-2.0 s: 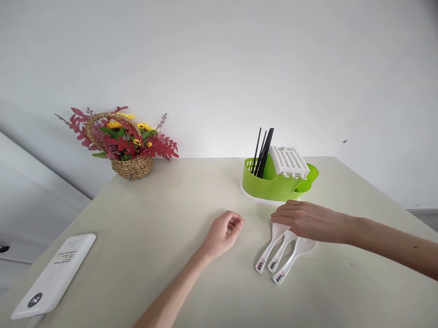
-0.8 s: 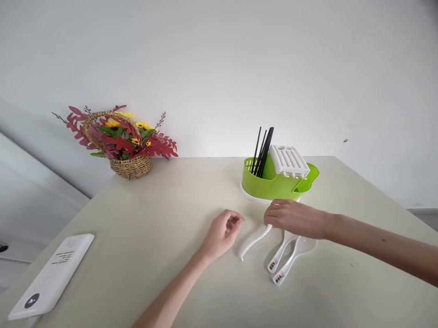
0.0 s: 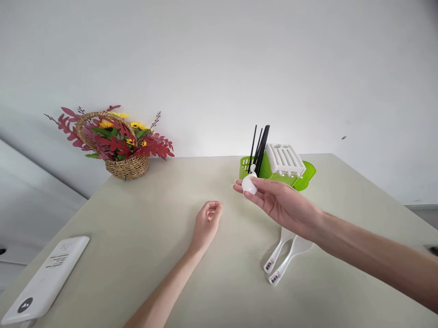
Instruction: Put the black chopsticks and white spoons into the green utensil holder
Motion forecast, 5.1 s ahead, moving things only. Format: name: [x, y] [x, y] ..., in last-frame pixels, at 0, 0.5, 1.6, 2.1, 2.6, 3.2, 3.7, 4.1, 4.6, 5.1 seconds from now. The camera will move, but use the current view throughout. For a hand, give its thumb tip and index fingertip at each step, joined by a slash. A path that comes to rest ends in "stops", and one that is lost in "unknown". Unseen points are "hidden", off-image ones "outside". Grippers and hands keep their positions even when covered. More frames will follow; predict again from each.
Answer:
white plastic spoon: [250, 181] [236, 168] [243, 163] stops
white plastic spoon: [280, 245] [280, 245] [280, 245] [280, 245] [268, 238] [283, 147] [257, 165] [251, 171] [246, 169] [245, 167]
left hand: [222, 204]/[222, 207] [229, 209]/[230, 213] [232, 213]/[233, 217] [234, 216]/[234, 219] stops
right hand: [251, 179]/[245, 177] [236, 165]/[236, 161] [264, 203]/[267, 210] [291, 220]/[285, 217] [281, 209]/[274, 209] [310, 130]/[303, 124] [269, 159]/[261, 159] [256, 171]/[247, 171] [254, 173]/[245, 170] unknown

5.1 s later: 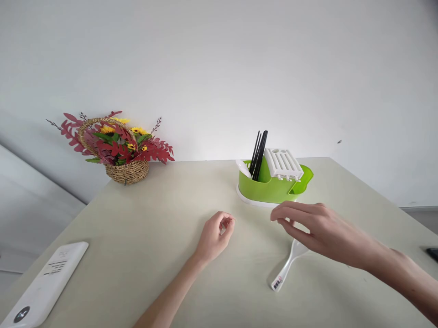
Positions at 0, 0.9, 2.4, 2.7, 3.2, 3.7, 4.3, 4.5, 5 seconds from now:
white plastic spoon: [291, 260] [277, 256] [262, 175] [262, 179] [328, 170] stops
green utensil holder: [272, 184] [272, 184] [272, 184] [272, 184] [272, 184] [278, 184] [312, 176] [318, 174] [320, 173]

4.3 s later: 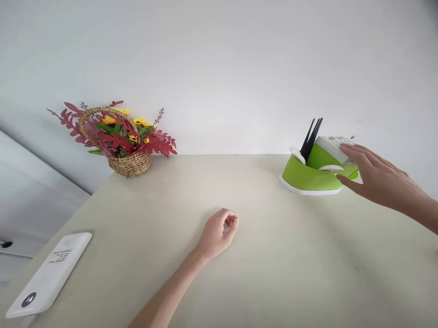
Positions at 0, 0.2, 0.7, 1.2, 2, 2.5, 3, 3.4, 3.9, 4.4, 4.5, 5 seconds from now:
green utensil holder: [322, 172] [329, 171] stops
left hand: [239, 220]/[239, 224] [239, 219]/[239, 223] [238, 220]/[239, 223] [238, 222]/[239, 225] [239, 229]/[243, 228] stops
right hand: [335, 170]/[336, 147] [345, 167]/[346, 146] [324, 191]/[323, 169] [276, 207]/[266, 201] [275, 209]/[266, 204] stops

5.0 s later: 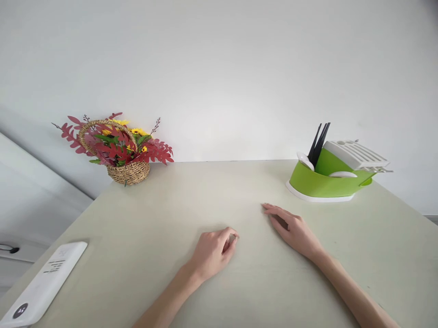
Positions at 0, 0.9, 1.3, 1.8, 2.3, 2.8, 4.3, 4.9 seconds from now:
green utensil holder: [329, 179] [329, 179] [329, 179] [321, 180] [314, 181] [306, 182] [258, 202] [258, 200]
left hand: [233, 241]/[238, 241] [234, 241]/[238, 241] [234, 242]/[238, 241] [234, 242]/[238, 242] [233, 242]/[238, 242] [233, 242]/[239, 242] [233, 240]/[237, 240] [204, 211]/[207, 211]
right hand: [273, 219]/[265, 215] [332, 205]/[363, 186] [327, 207]/[365, 188] unknown

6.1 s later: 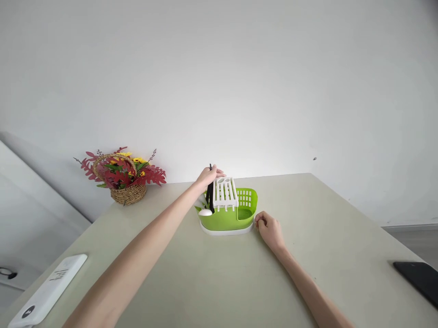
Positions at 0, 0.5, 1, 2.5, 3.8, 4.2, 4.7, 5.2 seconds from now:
bunch of black chopsticks: [210, 190] [202, 165] hidden [135, 258] [130, 251] stops
left hand: [220, 164]/[223, 174] [217, 127]/[224, 145] unknown

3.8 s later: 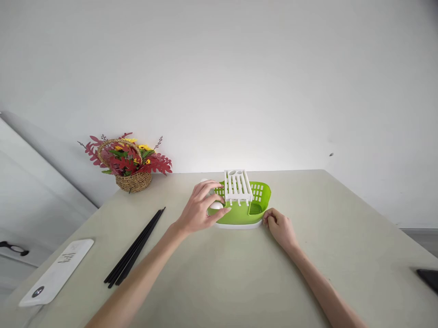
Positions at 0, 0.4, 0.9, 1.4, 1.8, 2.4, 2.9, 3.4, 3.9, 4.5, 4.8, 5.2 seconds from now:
white plastic spoon: [209, 188] [209, 188] [209, 188] [210, 193] [211, 190] [213, 187] [214, 185] [216, 178] [188, 175] [176, 222] [175, 238] [173, 244]
white plastic spoon: hidden hidden hidden [207, 196] hidden hidden hidden [211, 183] [188, 183] [169, 229] [166, 243] [164, 249]
white plastic spoon: [216, 206] [213, 204] [207, 201] [207, 200] [211, 199] [213, 192] [212, 187] [209, 184] [184, 188] [163, 233] [159, 246] [158, 251]
left hand: [227, 209]/[224, 205] [222, 206]/[224, 189] [219, 201]/[221, 189] [218, 198]/[219, 195] [222, 198]/[217, 201] [221, 188]/[217, 195] [220, 179]/[212, 192] [217, 156]/[211, 168] [177, 145]/[175, 157] [186, 194]/[179, 204] [189, 209]/[179, 215] [188, 216]/[179, 224]

